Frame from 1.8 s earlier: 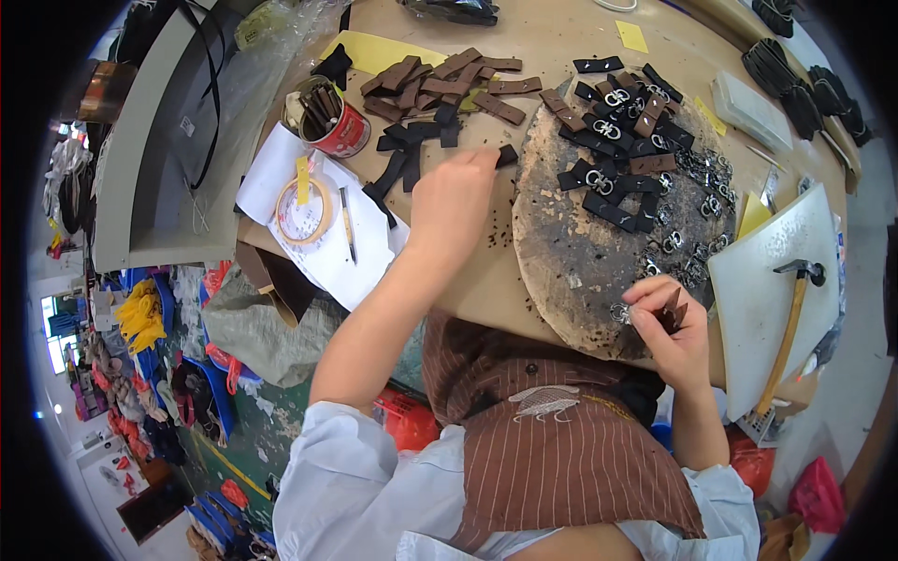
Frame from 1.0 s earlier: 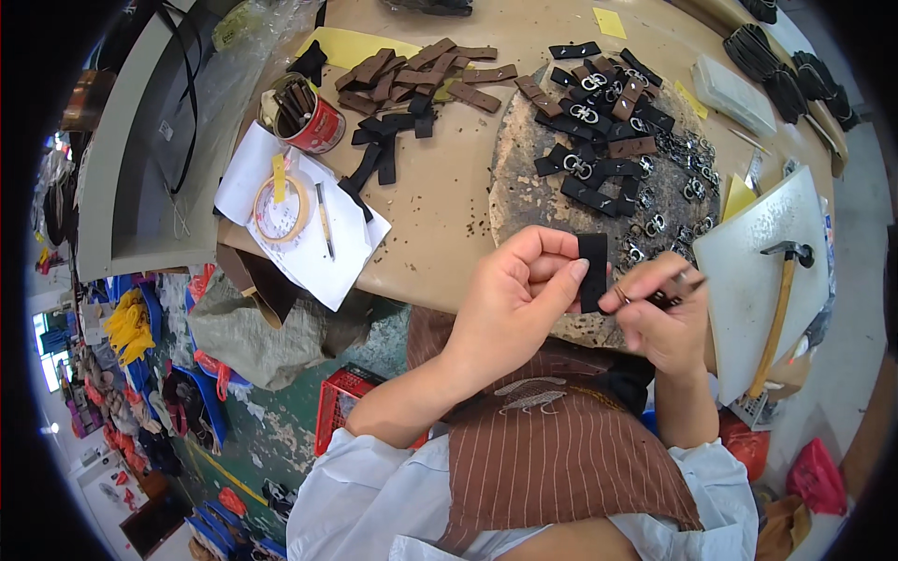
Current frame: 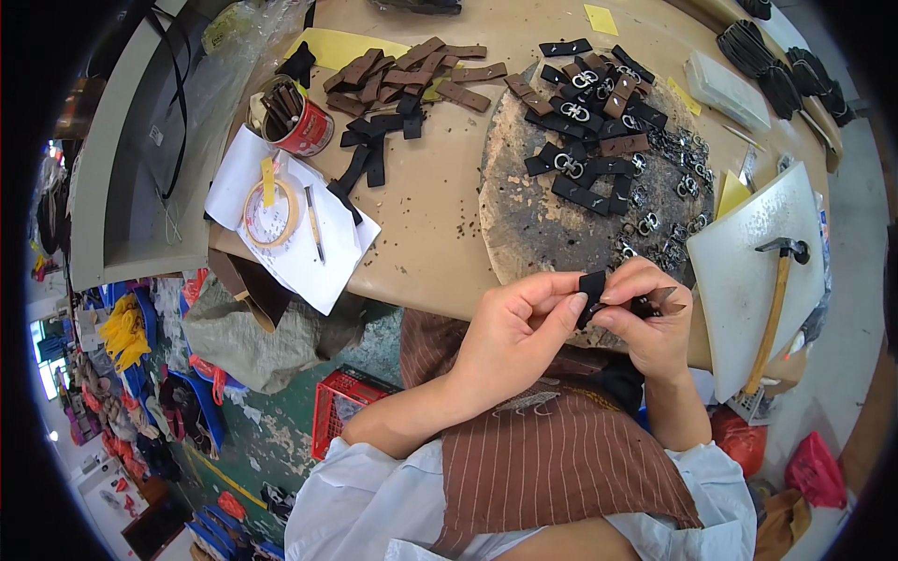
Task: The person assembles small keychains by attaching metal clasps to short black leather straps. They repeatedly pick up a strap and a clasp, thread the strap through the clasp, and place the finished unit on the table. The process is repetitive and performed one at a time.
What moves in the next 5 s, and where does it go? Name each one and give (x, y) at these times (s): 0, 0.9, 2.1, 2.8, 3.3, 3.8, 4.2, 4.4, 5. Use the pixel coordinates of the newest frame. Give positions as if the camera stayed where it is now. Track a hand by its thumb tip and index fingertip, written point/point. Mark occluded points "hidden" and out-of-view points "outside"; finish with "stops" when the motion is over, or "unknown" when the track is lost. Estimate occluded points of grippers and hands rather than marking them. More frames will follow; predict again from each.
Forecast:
black leather strap: (591, 296) (592, 294) (587, 287) (605, 297) (565, 260) (585, 266) (595, 267) (596, 266) (588, 265)
silver metal clasp: (596, 309) (588, 306) (597, 289) (600, 297) hidden hidden hidden hidden hidden
metal thread snips: (647, 306) (651, 299) (639, 284) (655, 298) (660, 324) (591, 293) (592, 296) (591, 295) (620, 308)
left hand: (576, 306)/(587, 282) (570, 306)/(586, 286) (577, 302)/(576, 286) (568, 288)/(589, 269) (537, 270)/(554, 236) (556, 286)/(570, 242) (562, 290)/(573, 241) (562, 289)/(574, 242) (555, 274)/(569, 237)
right hand: (593, 319)/(608, 298) (587, 321)/(596, 271) (616, 283)/(609, 274) (609, 301)/(615, 288) (641, 305)/(627, 278) (581, 306)/(595, 295) (580, 309)/(595, 297) (580, 309)/(593, 297) (624, 313)/(603, 322)

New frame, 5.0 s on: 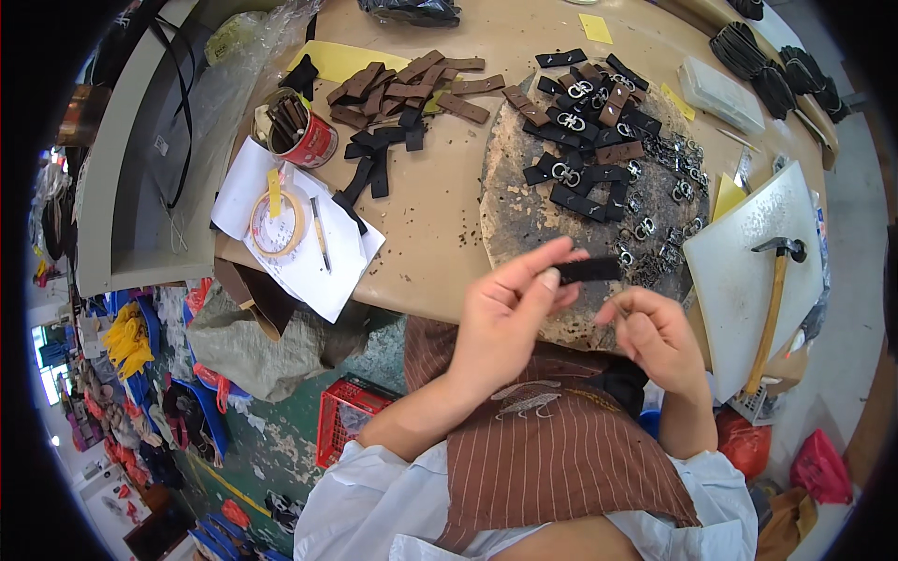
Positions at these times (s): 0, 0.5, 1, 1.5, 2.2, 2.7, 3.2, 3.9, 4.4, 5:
black leather strap: (585, 271) (577, 267) (592, 286) (591, 290) (578, 273) (580, 273) (579, 285) (587, 290) (571, 307) (524, 93)
silver metal clasp: hidden hidden hidden hidden (594, 272) hidden hidden (609, 289) hidden hidden
metal thread snips: (617, 311) (618, 286) (628, 311) (626, 279) (630, 273) (588, 300) (583, 304) (629, 282) (615, 301) (655, 243)
left hand: (553, 280)/(567, 244) (551, 279)/(559, 242) (554, 301)/(574, 272) (561, 298)/(574, 266) (552, 278)/(562, 259) (552, 285)/(561, 257) (550, 292)/(563, 270) (559, 291)/(570, 272) (572, 316)/(574, 291) (562, 210)/(554, 174)
right hand: (621, 316)/(602, 325) (609, 301)/(622, 279) (636, 301)/(627, 339) (600, 290)/(597, 298) (613, 293)/(618, 292) (577, 310)/(585, 296) (576, 315)/(582, 308) (608, 296)/(610, 293) (594, 297)/(606, 302) (645, 245)/(653, 224)

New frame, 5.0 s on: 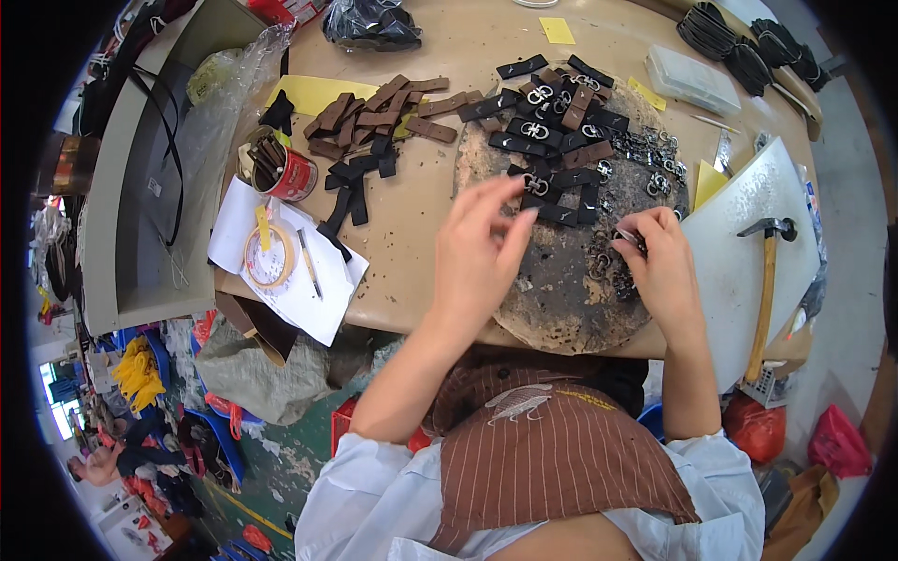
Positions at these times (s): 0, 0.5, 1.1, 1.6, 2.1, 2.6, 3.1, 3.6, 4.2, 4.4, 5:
black leather strap: (338, 209) (338, 209) (338, 209) (338, 209) (338, 209) (338, 209) (344, 197) (523, 279) (538, 286) (541, 285) (546, 288)
silver metal clasp: (619, 233) (567, 304) (559, 331) (571, 292) (585, 302) (598, 312) (577, 296) (546, 315) (552, 311) (551, 299) (554, 299)
metal thread snips: (634, 241) (613, 336) (610, 337) (625, 306) (641, 305) (656, 305) (605, 294) (612, 307) (610, 308) (603, 293) (611, 285)
left hand: (532, 220)/(521, 185) (552, 306)/(564, 288) (553, 330)/(562, 318) (556, 311)/(553, 255) (560, 359)/(550, 279) (434, 234)/(429, 216) (363, 201)/(352, 190) (506, 273)/(516, 243) (522, 292)/(530, 262) (525, 297)/(535, 269) (533, 305)/(541, 275)
right hand: (624, 244)/(630, 222) (574, 325)/(575, 307) (567, 341)/(574, 325) (573, 313)/(580, 291) (580, 358)/(562, 350) (611, 309)/(617, 307) (583, 299)/(577, 284) (563, 324)/(578, 307) (564, 314)/(568, 303) (557, 305)/(564, 293) (555, 312)/(568, 291)

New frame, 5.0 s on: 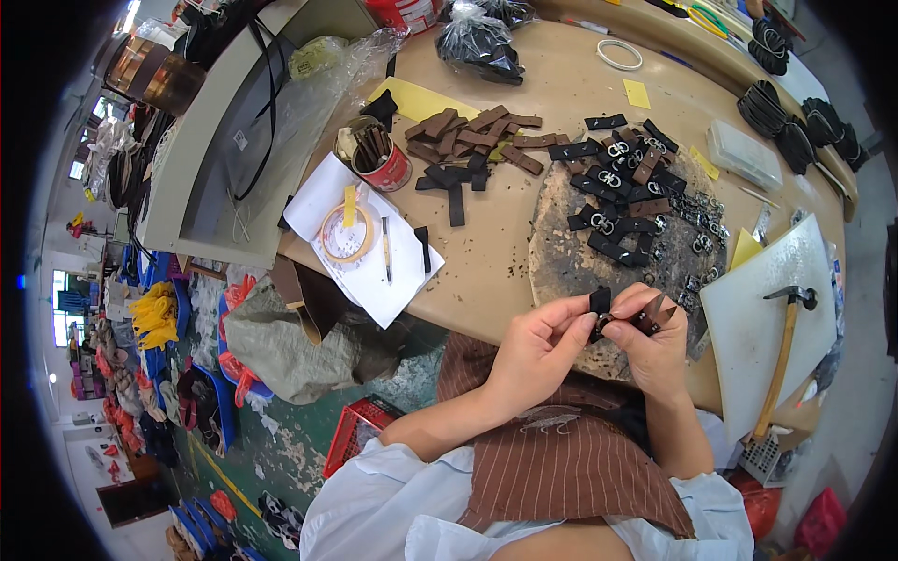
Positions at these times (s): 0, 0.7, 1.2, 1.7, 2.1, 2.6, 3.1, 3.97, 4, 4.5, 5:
black leather strap: (599, 310) (589, 327) (552, 317) (571, 334) (572, 340) (552, 330) (533, 312) (537, 362) (551, 360) (541, 391) (459, 321)
metal thread snips: (652, 316) (620, 300) (591, 280) (594, 293) (597, 291) (578, 292) (584, 283) (596, 325) (597, 332) (576, 339) (553, 348)
left hand: (585, 324)/(595, 301) (581, 343)/(586, 314) (562, 325)/(550, 309) (568, 353)/(557, 337) (572, 349)/(561, 340) (568, 346)/(547, 312) (545, 308)/(538, 300) (530, 366)/(538, 343) (525, 361)/(539, 337) (529, 367)/(549, 345) (449, 339)/(452, 299)
right hand: (604, 331)/(617, 315) (587, 320)/(578, 299) (562, 295)/(552, 289) (575, 322)/(570, 300) (577, 318)/(571, 299) (557, 319)/(561, 305) (560, 298)/(560, 287) (561, 344)/(566, 333) (565, 344)/(570, 337) (568, 378)/(562, 381) (563, 349)/(556, 343)

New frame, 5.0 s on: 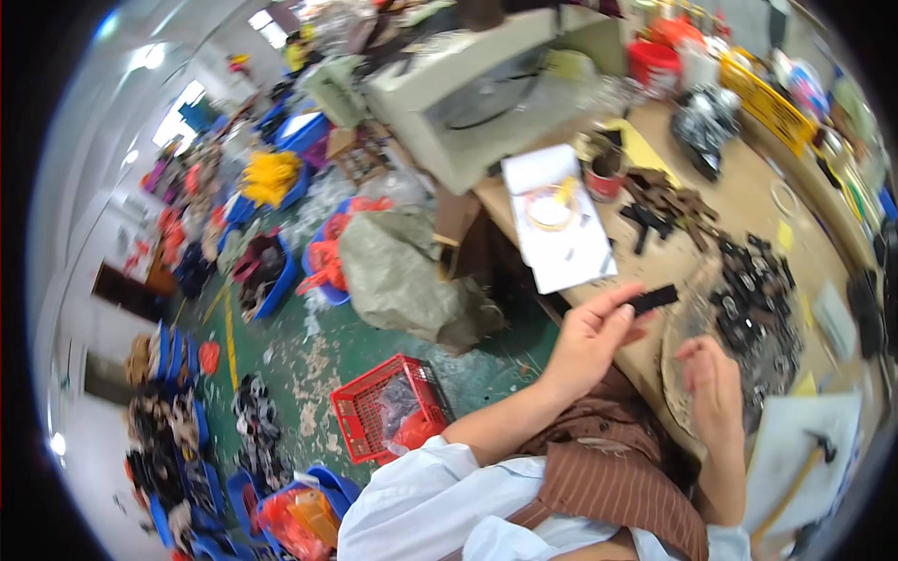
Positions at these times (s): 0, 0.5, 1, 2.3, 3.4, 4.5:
black leather strap: (650, 300) (678, 326) (687, 356) (686, 352) hidden hidden
metal thread snips: (686, 359) (673, 350) (674, 367) (710, 335) hidden hidden
left hand: (629, 312)/(641, 288) (653, 338)/(668, 309) (655, 356)/(673, 335) (662, 357)/(675, 342) (675, 348)/(672, 311) (675, 365)/(679, 355)
right hand: (697, 358)/(689, 357) (663, 364)/(679, 346) (681, 366)/(670, 401) (702, 352)/(698, 367) (734, 309)/(734, 316) (758, 306)/(762, 304)

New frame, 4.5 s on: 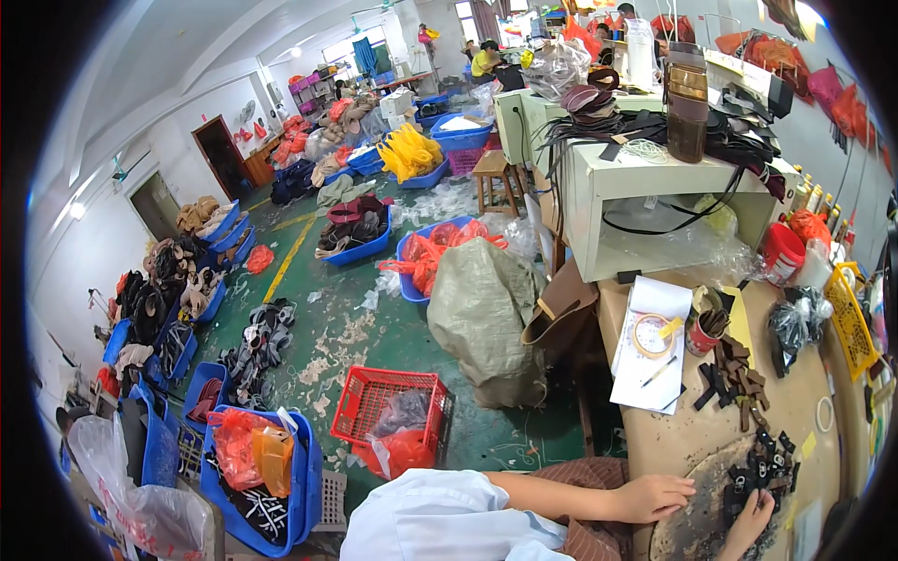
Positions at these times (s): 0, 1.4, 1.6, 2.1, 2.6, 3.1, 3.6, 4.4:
metal thread snips: hidden hidden hidden hidden (799, 202) (747, 218) (775, 431) outside
right hand: (758, 493)/(761, 493) (777, 546)/(770, 545) unknown

